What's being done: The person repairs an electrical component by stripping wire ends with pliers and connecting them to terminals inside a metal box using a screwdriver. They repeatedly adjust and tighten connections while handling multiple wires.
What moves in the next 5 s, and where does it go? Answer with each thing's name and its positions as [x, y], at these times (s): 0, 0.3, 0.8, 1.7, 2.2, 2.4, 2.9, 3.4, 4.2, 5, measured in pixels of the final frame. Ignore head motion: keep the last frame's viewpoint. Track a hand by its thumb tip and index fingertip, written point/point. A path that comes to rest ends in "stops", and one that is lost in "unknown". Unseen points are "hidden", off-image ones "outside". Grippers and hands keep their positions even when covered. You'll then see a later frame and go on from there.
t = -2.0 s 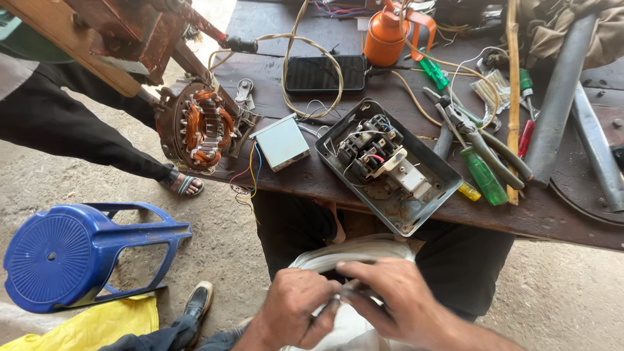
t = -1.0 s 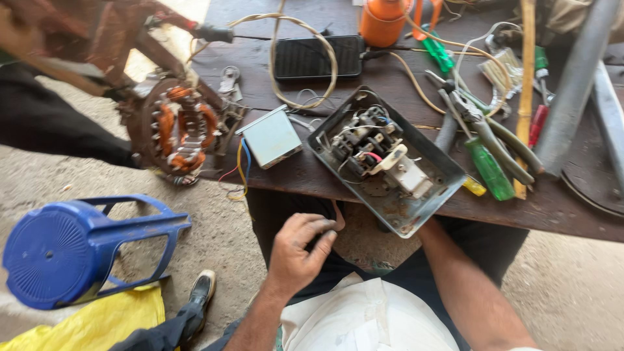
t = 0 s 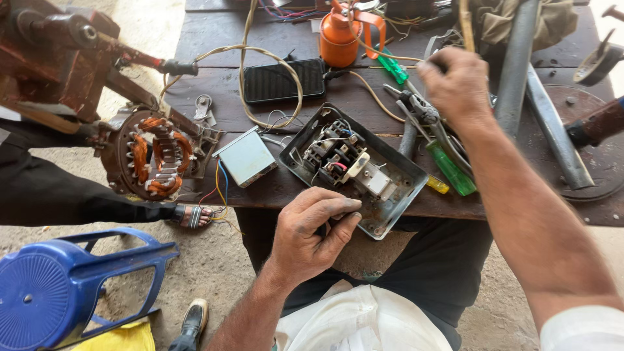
short white wire: hidden hidden hidden [303, 269] [343, 242] [343, 227] [367, 227] [353, 227] hidden [371, 238]
pliers with dark green handles: [436, 127] [436, 127] [436, 127] [436, 127] [443, 124] [485, 167] [389, 253] [405, 270] [402, 275] [403, 261]
left hand: [359, 218]/[357, 204] [342, 225]/[334, 206] [331, 259]/[344, 256] [270, 241]/[275, 232] [331, 248]/[337, 244] [336, 232]/[339, 228] [362, 238]/[360, 230] [375, 264]/[375, 254] [392, 279]/[374, 265] [392, 257]/[369, 256]
right hand: [418, 61]/[423, 65] [419, 180]/[411, 183] [346, 273]/[351, 275] [437, 197]/[448, 193] [446, 143]/[467, 137] [462, 201]/[467, 181] [395, 290]/[373, 259] [389, 291]/[411, 277] [391, 311]/[405, 299] [396, 301]/[391, 280]

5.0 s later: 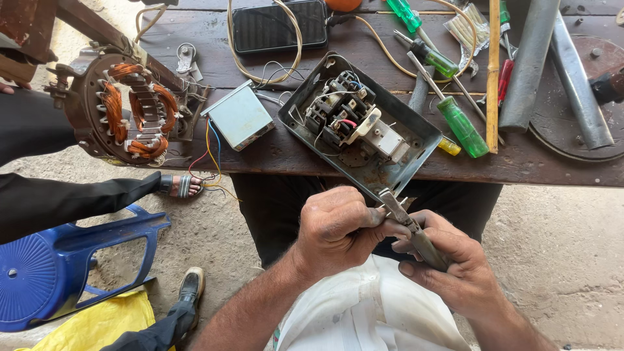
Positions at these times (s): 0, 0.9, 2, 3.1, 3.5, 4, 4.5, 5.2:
short white wire: [380, 208] [398, 176] [337, 230] [280, 212] [280, 201] [389, 170] [295, 147] [394, 241]
pliers with dark green handles: [414, 232] [519, 190] [441, 228] [378, 240] [359, 249] [409, 199] [418, 201] [424, 236]
left hand: [402, 228]/[377, 227] [421, 225]/[380, 227] [225, 201]/[234, 205] [353, 247]/[356, 237] [354, 257]/[360, 241] [379, 180]/[377, 171] [387, 187]/[383, 178] [385, 248]/[389, 237]
right hand: [403, 271]/[398, 251] [477, 246]/[484, 202] [410, 240]/[407, 236] [383, 259]/[403, 252] [389, 261]/[391, 243] [412, 241]/[389, 212] [412, 250]/[394, 209] [417, 244]/[429, 225]

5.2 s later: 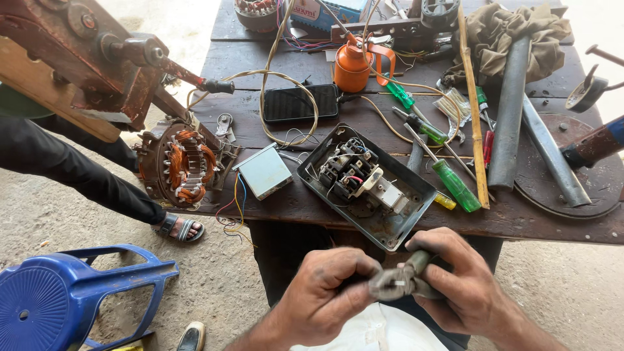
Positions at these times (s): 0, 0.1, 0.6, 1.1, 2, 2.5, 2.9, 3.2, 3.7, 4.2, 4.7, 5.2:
short white wire: [380, 283] [392, 295] hidden hidden [355, 244] [326, 263] [326, 260] [327, 243] [327, 244] [327, 237] [342, 238] [372, 246]
pliers with dark green handles: [408, 279] [403, 287] [409, 231] [414, 231] [532, 212] [454, 172] [440, 165] [440, 165] [440, 165] [440, 165] [434, 162] [440, 162]
contactor switch assembly: [361, 177] [361, 177] [361, 177] [361, 177] [361, 177] [361, 177] [361, 177] [335, 176] [326, 164] [331, 159] [356, 152] [356, 152]
left hand: [372, 288]/[375, 279] [369, 295]/[375, 292] [388, 276]/[376, 262] [398, 263]/[376, 258] [375, 253]/[352, 252] [310, 231]/[313, 224] [317, 230]/[321, 228] [319, 226]/[322, 222] [326, 221]/[331, 210] [325, 219]/[329, 207] [343, 213]/[347, 207] [376, 211]/[381, 206]
right hand: [402, 287]/[411, 268] [405, 291]/[409, 269] [405, 242]/[405, 231] [416, 265]/[409, 243] [470, 250]/[477, 224] [451, 193]/[465, 182] [378, 212]/[377, 195] [350, 206]/[344, 188] [351, 198]/[340, 185] [358, 190]/[357, 169] [445, 187]/[449, 175] [441, 182]/[452, 176]

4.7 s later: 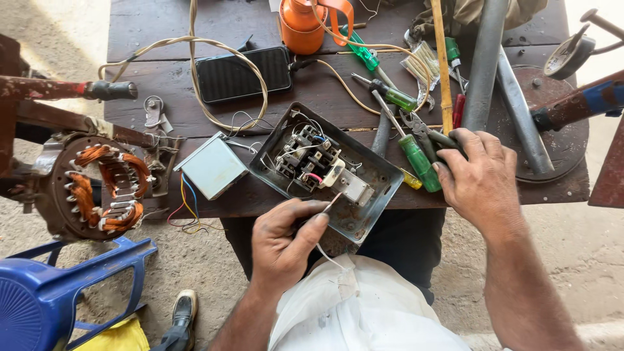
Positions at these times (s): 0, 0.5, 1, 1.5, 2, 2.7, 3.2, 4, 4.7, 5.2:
short white wire: [322, 249] [356, 257] [360, 259] [361, 259] [353, 255] [373, 218] [392, 219] [400, 240] [398, 217] [391, 226]
pliers with dark green handles: [425, 138] [432, 139] [430, 141] [528, 135] [550, 156] [434, 165] [422, 169] [438, 182] [437, 188] [436, 203]
left hand: [321, 219]/[327, 210] [359, 218]/[366, 209] [364, 222]/[369, 211] [360, 216]/[367, 207] [347, 210]/[357, 200] [375, 172]/[382, 163] [392, 170]/[398, 157] [416, 187]/[416, 173] [401, 172]/[407, 156] [387, 188]/[389, 180]
right hand: [437, 169]/[442, 155] [433, 164]/[445, 156] [433, 156]/[445, 132] [507, 148]/[516, 155] [533, 193]/[528, 165] [422, 200]/[430, 177] [426, 216]/[403, 184] [424, 207]/[433, 201] [444, 218]/[419, 215] [459, 224]/[422, 222]

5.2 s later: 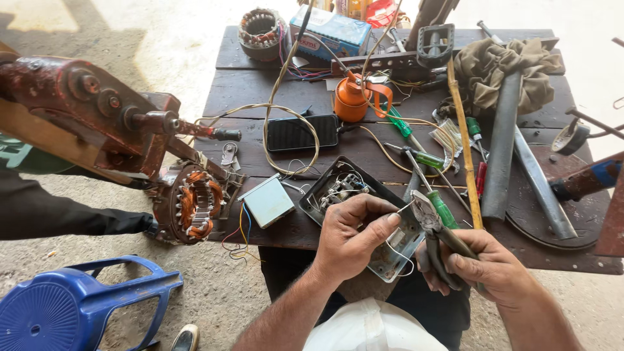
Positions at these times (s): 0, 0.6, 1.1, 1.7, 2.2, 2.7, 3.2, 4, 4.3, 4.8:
short white wire: [398, 253] [336, 279] [310, 264] [311, 220] [309, 219] [310, 213] [307, 271] [310, 280] [294, 283] [304, 280]
pliers with dark green handles: [434, 232] [453, 185] [425, 184] stops
yellow tester screwdriver: [425, 233] [425, 233] [425, 233] [413, 217] [376, 196] [365, 196] [361, 201] [358, 197] [355, 196] [353, 196]
large green-handled screwdriver: [441, 208] [441, 208] [397, 206] [375, 204] stops
left hand: [395, 219]/[397, 214] [313, 259]/[314, 255] [301, 246]/[302, 248] [315, 223]/[311, 229] [315, 222]/[312, 227] [312, 217]/[310, 212] [307, 211]/[306, 206] [307, 212]/[304, 210] stops
right hand: [458, 259]/[427, 257] [447, 211]/[466, 201] [420, 226]/[424, 215] [425, 226]/[438, 226] [393, 209]/[398, 195] [377, 209]/[380, 189] [373, 215]/[375, 195] [377, 207]/[378, 189] [372, 205]/[373, 188] [369, 204]/[371, 188]

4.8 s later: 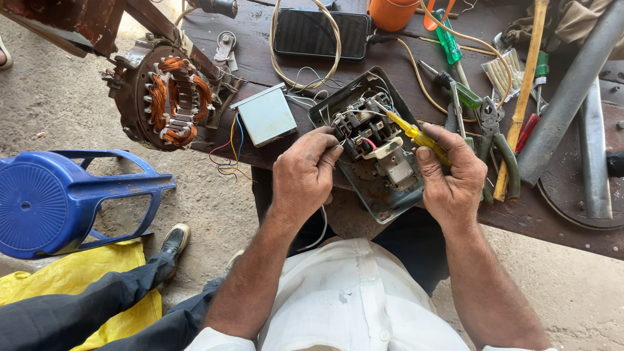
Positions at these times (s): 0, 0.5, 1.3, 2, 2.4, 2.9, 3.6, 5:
short white wire: [325, 219] [337, 217] [340, 217] [341, 217] [343, 217] [352, 215] [372, 215] [368, 216]
yellow tester screwdriver: [414, 134] [413, 133] [365, 130] [353, 120] hidden hidden hidden hidden
left hand: [339, 148]/[336, 142] [338, 146]/[335, 146] [342, 145]/[336, 144] [344, 144]/[337, 142] [346, 145]/[338, 142] [347, 144]/[339, 144] [349, 141]/[344, 141] [353, 144]/[349, 142]
right hand: [418, 149]/[426, 130] [418, 150]/[424, 130] [387, 142]/[379, 124] [381, 128]/[379, 109] [372, 133]/[368, 101] [367, 130]/[345, 119] [374, 125]/[356, 106] [382, 135]/[373, 115]

